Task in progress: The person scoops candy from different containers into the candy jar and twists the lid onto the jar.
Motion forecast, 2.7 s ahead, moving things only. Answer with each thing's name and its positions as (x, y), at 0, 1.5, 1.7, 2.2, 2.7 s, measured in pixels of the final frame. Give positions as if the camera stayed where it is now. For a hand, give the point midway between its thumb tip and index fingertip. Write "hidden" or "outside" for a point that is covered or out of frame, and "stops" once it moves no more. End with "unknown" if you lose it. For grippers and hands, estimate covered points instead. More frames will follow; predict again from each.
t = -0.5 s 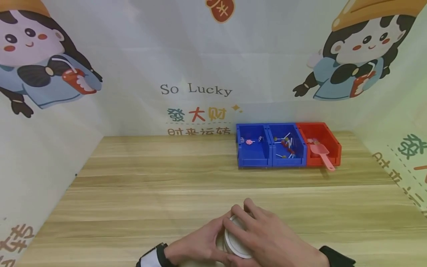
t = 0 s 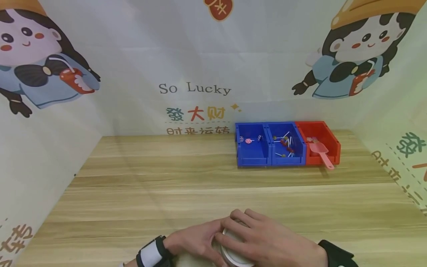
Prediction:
white round jar lid: (238, 248) (238, 242) (242, 236) (237, 250) (240, 245)
clear candy jar: (225, 249) (227, 245) (229, 240) (229, 243) (228, 247)
left hand: (231, 237) (238, 231) (239, 224) (235, 242) (236, 239)
right hand: (216, 252) (215, 244) (216, 232) (216, 257) (215, 251)

